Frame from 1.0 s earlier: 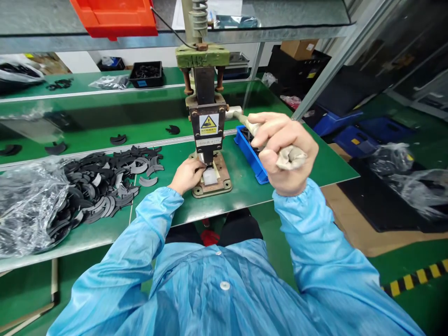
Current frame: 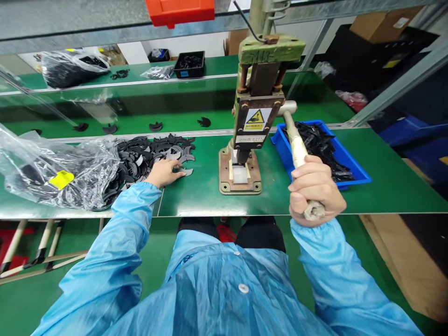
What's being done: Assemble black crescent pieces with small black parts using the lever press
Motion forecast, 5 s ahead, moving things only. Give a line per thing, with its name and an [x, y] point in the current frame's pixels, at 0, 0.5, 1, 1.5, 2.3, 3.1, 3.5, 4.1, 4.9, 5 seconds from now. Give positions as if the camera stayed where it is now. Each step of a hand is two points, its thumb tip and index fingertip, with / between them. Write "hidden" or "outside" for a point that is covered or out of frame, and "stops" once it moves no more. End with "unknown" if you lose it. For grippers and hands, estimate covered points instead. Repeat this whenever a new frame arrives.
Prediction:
black crescent piece: [186, 172] [211, 167] [230, 163] [234, 170] [235, 170] [239, 169] stops
black crescent piece: hidden hidden hidden hidden hidden hidden [191, 160] [199, 175] [227, 164] [227, 164]
left hand: [185, 173]/[181, 168] [216, 170]/[211, 169] [235, 163]/[225, 167] [240, 163]/[228, 166] [238, 164]/[232, 166] [200, 162]/[201, 159] [190, 163]/[192, 156] [201, 174]/[199, 176] [232, 163]/[227, 164] [232, 163]/[227, 164]

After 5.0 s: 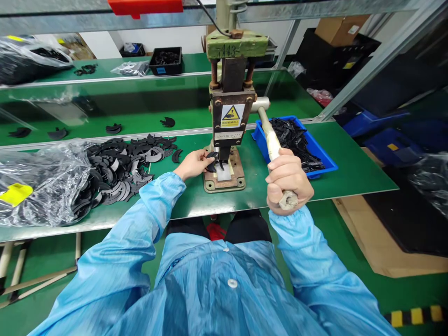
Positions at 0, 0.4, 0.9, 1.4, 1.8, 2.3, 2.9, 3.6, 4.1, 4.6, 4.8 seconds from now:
cloth-wrapped press lever: [274, 147] [274, 145] [275, 145] [337, 73] stops
small black part: hidden hidden hidden [207, 174] [209, 198] [210, 196] [216, 196] hidden hidden hidden hidden
black crescent piece: [222, 166] [222, 166] [222, 166] [208, 174] [208, 200] [208, 199] [214, 199] [193, 122] stops
black crescent piece: [211, 161] [213, 160] [213, 162] [194, 176] [183, 207] [195, 202] [205, 201] [193, 124] stops
small black part: hidden hidden hidden hidden hidden hidden hidden hidden hidden [306, 152] [324, 147]
left hand: [215, 160]/[210, 161] [218, 160]/[208, 161] [218, 160]/[210, 161] [207, 168]/[198, 174] [210, 192]/[200, 195] [205, 188]/[199, 186] [213, 191]/[208, 193] [202, 129]/[197, 130] [196, 176]/[193, 175] stops
right hand: [267, 185]/[272, 188] [268, 184]/[272, 189] [271, 183]/[275, 187] [254, 150]/[264, 132] [214, 197]/[214, 195] [215, 198]/[214, 196] [222, 199]/[217, 193] [269, 206]/[263, 199] [306, 156]/[310, 153] [297, 150]/[301, 147] [312, 144]/[313, 144]

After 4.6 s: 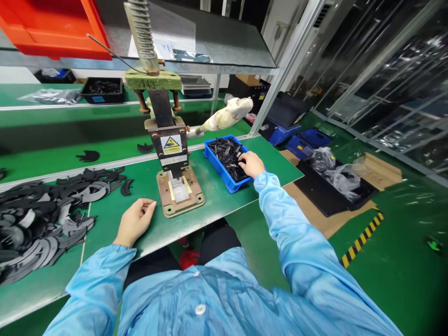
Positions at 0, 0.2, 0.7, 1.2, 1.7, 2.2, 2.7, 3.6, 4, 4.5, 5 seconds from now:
cloth-wrapped press lever: [224, 118] [224, 118] [224, 118] [224, 118] [224, 118] [215, 120] [208, 152] [207, 161] stops
small black part: [240, 161] [248, 156] [184, 212] [180, 222] [177, 220] [170, 184] [174, 181] [172, 181] [172, 181] [172, 181] hidden
black crescent piece: [126, 188] [126, 188] [126, 188] [126, 188] [126, 188] [126, 188] [126, 188] [129, 181] [141, 183] [164, 177] [172, 184]
left hand: [156, 204]/[153, 204] [154, 203]/[152, 203] [183, 221]/[181, 214] [186, 230]/[185, 223] [186, 222]/[182, 219] [169, 185]/[171, 184] [171, 185]/[177, 184] [132, 185]/[126, 180] [144, 188]/[139, 189] [166, 177]/[163, 183] [176, 179]/[169, 182]
right hand: [237, 159]/[240, 157] [244, 154]/[245, 154] [203, 206]/[199, 204] [194, 214]/[189, 214] [188, 219]/[183, 216] [241, 124]/[226, 94] [215, 169]/[219, 170] [211, 193]/[217, 197] stops

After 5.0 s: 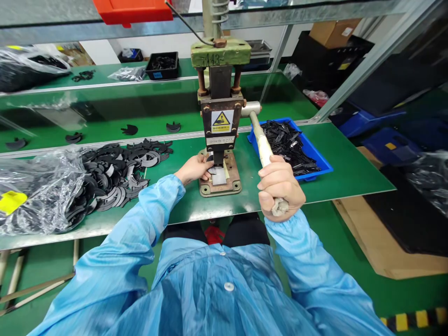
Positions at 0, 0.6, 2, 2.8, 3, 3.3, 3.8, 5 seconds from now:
black crescent piece: hidden hidden [152, 158] [189, 170] [195, 167] [205, 162] [207, 165] [195, 182]
left hand: [216, 163]/[209, 165] [218, 164]/[210, 167] [152, 165]/[148, 156] [195, 176]/[190, 174] [201, 168]/[193, 171] [211, 163]/[203, 167] [212, 166]/[205, 168] [192, 181]/[190, 187]
right hand: [259, 192]/[263, 196] [258, 191]/[264, 196] [258, 189]/[264, 194] [258, 192]/[263, 199] [258, 192]/[264, 197] [259, 190]/[263, 195] [260, 190]/[264, 195] [206, 194]/[212, 182]

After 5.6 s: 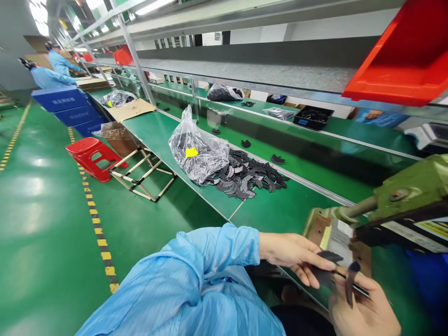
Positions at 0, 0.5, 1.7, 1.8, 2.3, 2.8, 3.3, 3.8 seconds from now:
small black part: [344, 276] [322, 272] [325, 267] [327, 268] hidden hidden hidden hidden
black crescent piece: [351, 282] [324, 275] [327, 269] [329, 270] [305, 244] [333, 182] stops
black crescent piece: [326, 265] [317, 261] [325, 271] [324, 272] [314, 252] [338, 184] stops
left hand: [348, 274]/[326, 271] [334, 271]/[312, 257] [335, 267]/[307, 262] [335, 266]/[308, 260] [307, 241]/[291, 240] [314, 186]/[310, 184] [303, 219]/[297, 213] [301, 230]/[293, 223]
right hand: [326, 271]/[338, 270] [323, 282]/[320, 273] [323, 277]/[321, 272] [324, 277]/[322, 271] [339, 296]/[337, 282] [382, 323]/[376, 312] outside/[400, 324] outside

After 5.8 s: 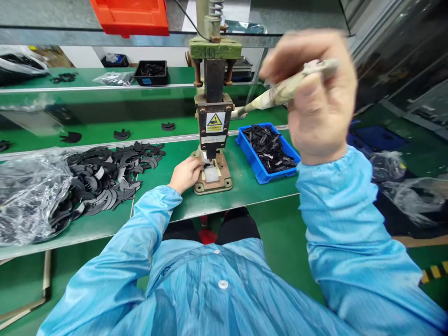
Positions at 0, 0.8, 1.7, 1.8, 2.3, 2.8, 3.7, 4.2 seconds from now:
cloth-wrapped press lever: [281, 93] [250, 143] stops
black crescent piece: hidden hidden [176, 155] [179, 161] [181, 163] [183, 170] [202, 159] [205, 166]
left hand: [201, 166]/[205, 165] [189, 163]/[192, 159] [171, 156]/[167, 152] [173, 161]/[171, 156] [179, 169]/[182, 162] [194, 176]/[179, 175] [210, 162]/[201, 162] [211, 165]/[206, 163]
right hand: [311, 77]/[289, 56] [246, 174]/[253, 180] stops

